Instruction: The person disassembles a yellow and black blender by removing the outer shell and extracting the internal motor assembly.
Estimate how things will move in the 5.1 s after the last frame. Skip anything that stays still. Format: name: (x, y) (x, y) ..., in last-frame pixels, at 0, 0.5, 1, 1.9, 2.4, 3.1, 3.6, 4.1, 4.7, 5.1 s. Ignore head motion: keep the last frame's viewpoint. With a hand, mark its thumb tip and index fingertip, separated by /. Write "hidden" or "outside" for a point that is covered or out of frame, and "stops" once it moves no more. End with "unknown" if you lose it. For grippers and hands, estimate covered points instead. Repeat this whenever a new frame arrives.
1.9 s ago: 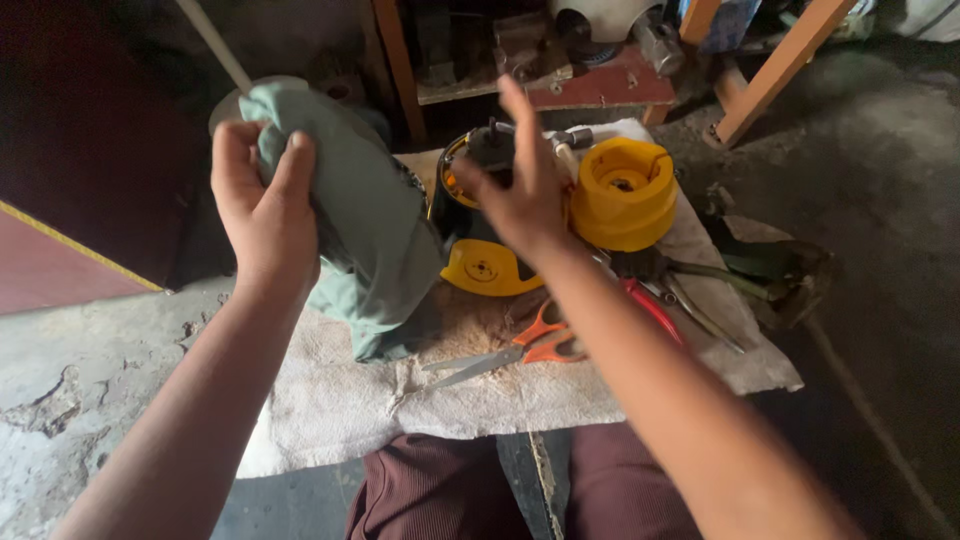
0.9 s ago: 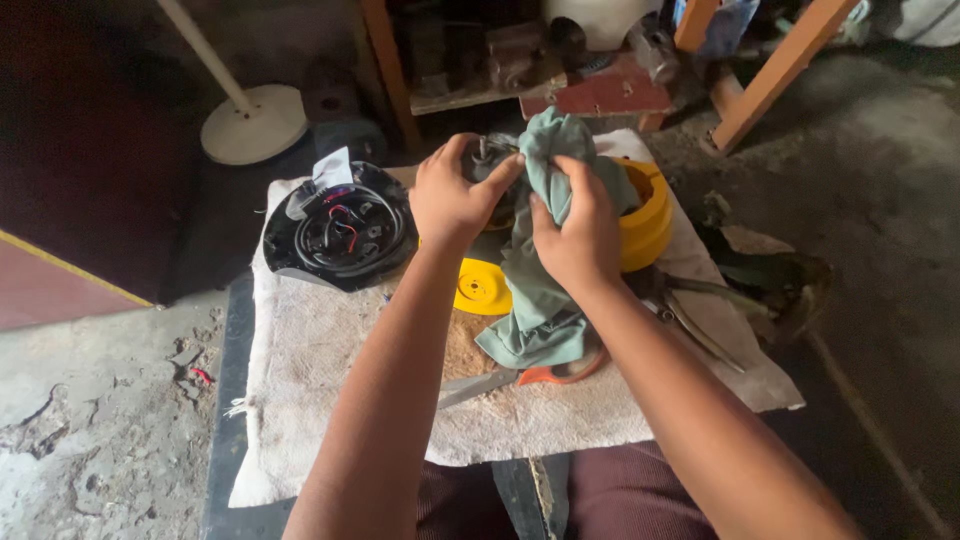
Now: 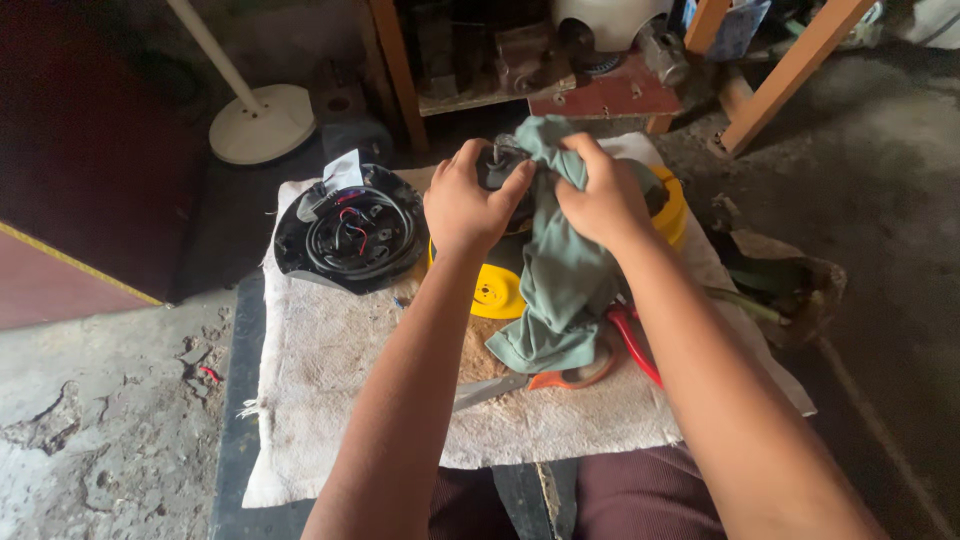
green cloth: (562, 255) (571, 261) (503, 241) (507, 316) (507, 316) (568, 290) (577, 298) (565, 270) (574, 267) (569, 277)
yellow blender top cover: (667, 207) (667, 207) (667, 207) (278, 83) (339, 230) stops
black and yellow blender base with motor: (502, 240) (506, 242) (475, 251) (427, 266) (456, 258) (507, 244) (509, 244) (499, 245) stops
left hand: (533, 165)/(492, 154) (534, 162)/(491, 150) (528, 167)/(500, 143) (511, 159)/(494, 139) (469, 210)/(454, 202) (530, 170)/(483, 151) (528, 170)/(483, 150) (524, 172)/(482, 157) (523, 169)/(480, 145) (521, 172)/(481, 154)
right hand: (556, 179)/(567, 146) (570, 167)/(588, 141) (533, 201)/(521, 167) (365, 133)/(343, 71) (320, 203)/(320, 172) (610, 239)/(612, 219) (587, 215)/(590, 187) (501, 141)/(529, 112) (526, 146)/(524, 109) (508, 141)/(519, 130)

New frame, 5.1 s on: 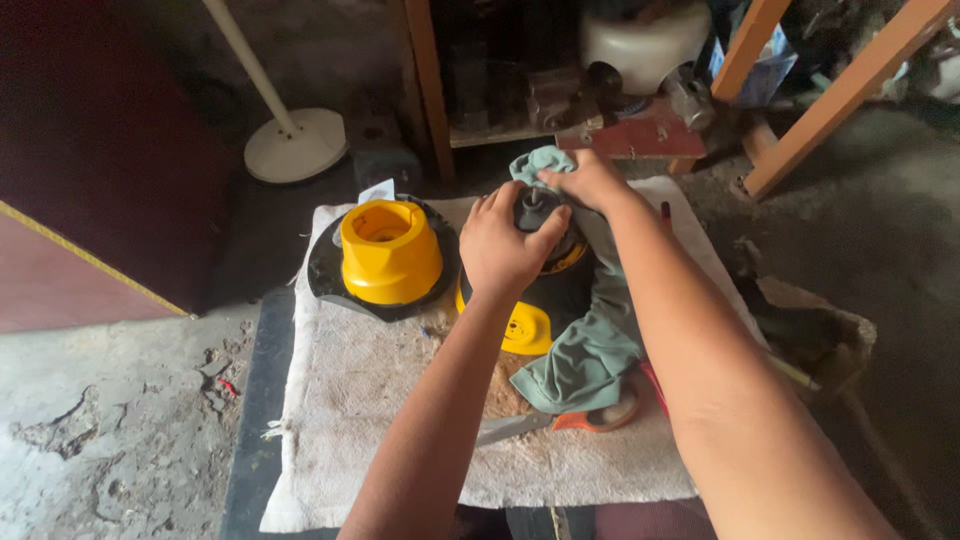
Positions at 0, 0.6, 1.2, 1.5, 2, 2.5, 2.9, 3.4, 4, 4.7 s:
green cloth: (600, 315) (605, 312) (600, 323) (601, 330) (507, 249) (482, 273) (483, 304) (491, 305) (487, 305) (478, 303)
black and yellow blender base with motor: (540, 278) (544, 279) (545, 281) (542, 278) (569, 267) (545, 280) (549, 273) (553, 271) (549, 280) (554, 267)
left hand: (565, 213)/(525, 193) (569, 212)/(525, 192) (572, 212)/(526, 191) (557, 219)/(518, 195) (510, 253)/(476, 187) (471, 176)/(456, 177) (503, 186)/(492, 181) (494, 178)/(479, 176) (507, 188)/(491, 178) (506, 189)/(512, 181)
right hand: (543, 178)/(552, 168) (559, 185)/(575, 170) (564, 181)/(592, 183) (593, 213)/(606, 201) (555, 138)/(518, 107) (515, 179)/(523, 181) (494, 184)/(506, 186) (503, 179)/(514, 178) (506, 184)/(515, 186) (505, 173)/(514, 177)

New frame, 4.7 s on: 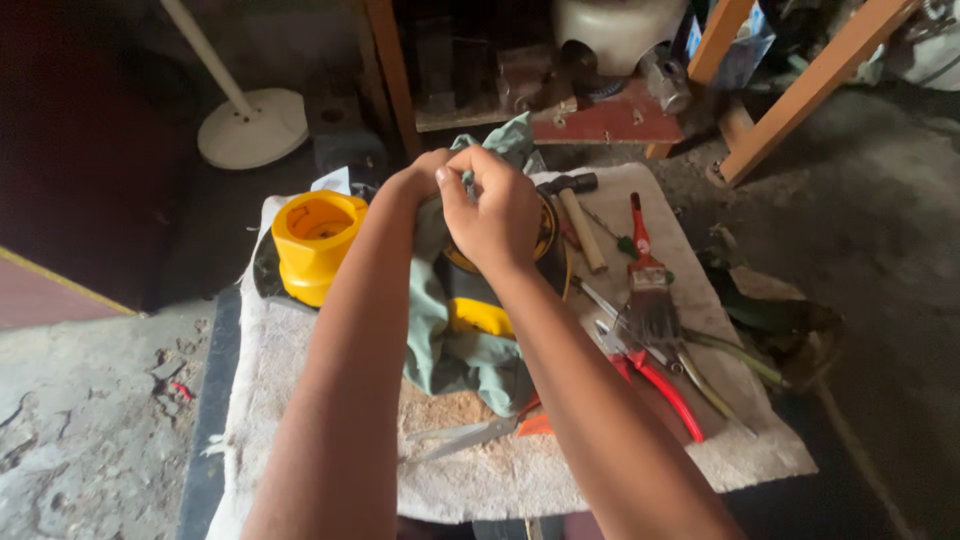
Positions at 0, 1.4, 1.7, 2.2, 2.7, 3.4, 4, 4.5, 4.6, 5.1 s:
green cloth: (435, 300) (439, 242) (528, 266) (550, 290) (550, 280) (558, 300) (554, 291) (550, 288) (552, 290) (565, 308)
black and yellow blender base with motor: (502, 267) (532, 320) (560, 375) (488, 283) (480, 283) (485, 278) (491, 280) (491, 287) (492, 279) (493, 277)
left hand: (464, 177)/(472, 168) (391, 161)/(387, 141) (531, 165)/(503, 118) (511, 212)/(481, 179) (499, 203)/(472, 191) (492, 202)/(472, 189) (499, 200)/(475, 191) (501, 206)/(477, 190) (500, 201)/(477, 187) (493, 195)/(476, 187)
right hand: (443, 167)/(454, 170) (499, 183)/(481, 144) (576, 166)/(622, 88) (576, 252)/(600, 215) (564, 195)/(570, 171) (578, 226)/(584, 200) (544, 182)/(545, 157) (545, 186)/(548, 164) (544, 184)/(548, 164) (573, 217)/(579, 196)

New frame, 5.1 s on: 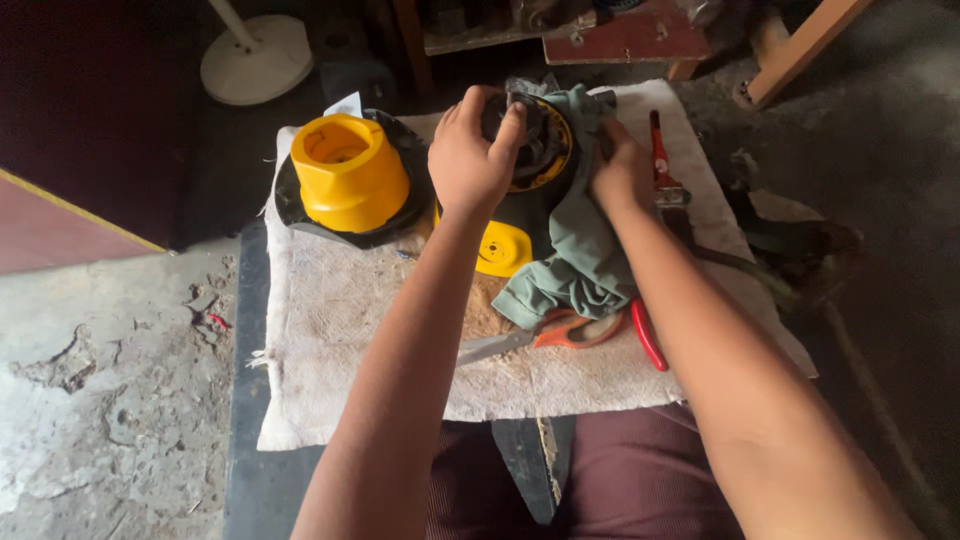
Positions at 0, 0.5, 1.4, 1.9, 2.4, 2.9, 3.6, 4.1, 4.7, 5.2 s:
green cloth: (582, 233) (586, 228) (578, 214) (587, 173) (573, 195) (576, 193) (581, 193) (579, 198) (579, 200) (597, 222)
black and yellow blender base with motor: (514, 192) (511, 194) (514, 192) (500, 195) (485, 197) (489, 196) (492, 194) (497, 187) (494, 188) (514, 194)
right hand: (593, 140)/(600, 118) (586, 122)/(587, 105) (587, 155)/(596, 126) (525, 225)/(514, 218) (493, 256)/(496, 255) (499, 249)/(509, 257) (495, 252)/(503, 256) (501, 254)/(503, 256) (489, 255)/(483, 248) (621, 77)/(629, 84)

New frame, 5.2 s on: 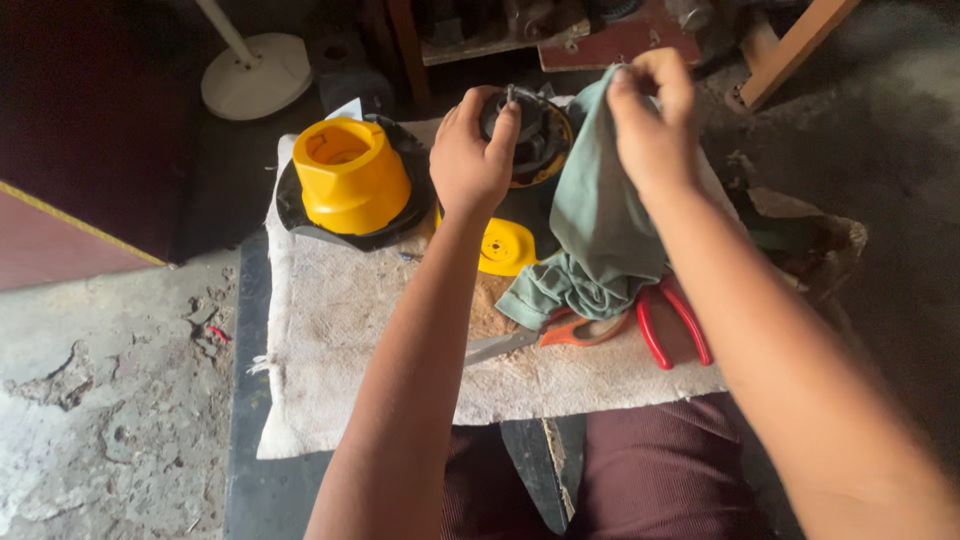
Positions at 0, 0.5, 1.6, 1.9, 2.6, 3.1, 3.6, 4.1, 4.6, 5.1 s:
right hand: (615, 74)/(623, 81) (590, 145)/(582, 123) (533, 81)/(520, 97) (558, 90)/(539, 113) (580, 136)/(570, 130) (586, 149)/(573, 124) (539, 72)/(517, 88) (588, 149)/(575, 136) (606, 146)/(597, 148) (562, 198)/(591, 145)

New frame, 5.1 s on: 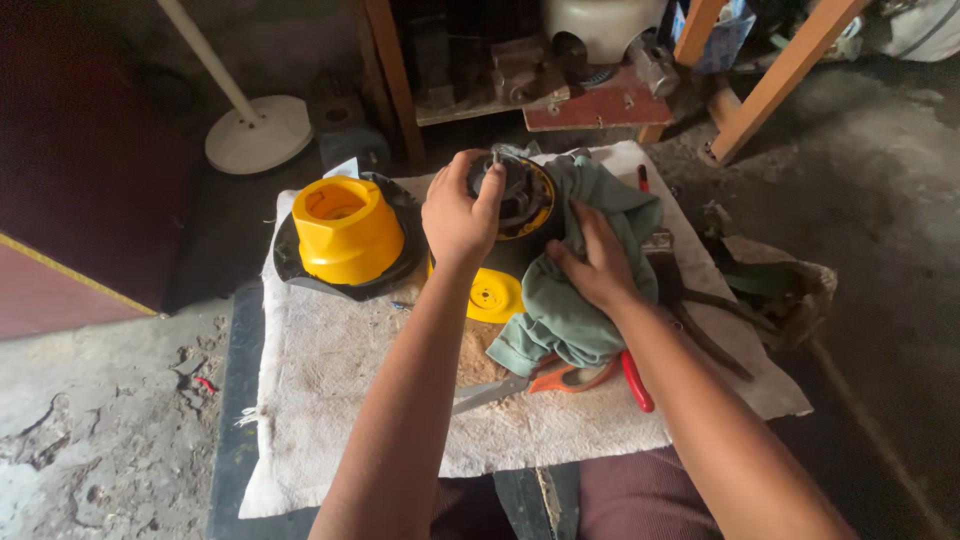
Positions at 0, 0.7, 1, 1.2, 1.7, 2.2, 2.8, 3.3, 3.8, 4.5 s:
green cloth: (585, 270) (587, 275) (605, 266) (591, 278) (597, 260) (660, 211) stops
left hand: (497, 166)/(484, 156) (497, 167)/(482, 156) (495, 166)/(480, 156) (498, 166)/(481, 156) (497, 165)/(484, 155) (500, 165)/(487, 155) (501, 167)/(488, 158) (501, 166)/(487, 153) (487, 161)/(491, 157) (470, 163)/(485, 155)
right hand: (550, 246)/(575, 197) (578, 246)/(596, 216) (643, 217)/(637, 209) (587, 267)/(607, 206) (594, 271)/(591, 206) (589, 293)/(615, 183) (552, 299)/(573, 190) (514, 144)/(504, 150) (520, 151)/(511, 152) (525, 154)/(515, 142)

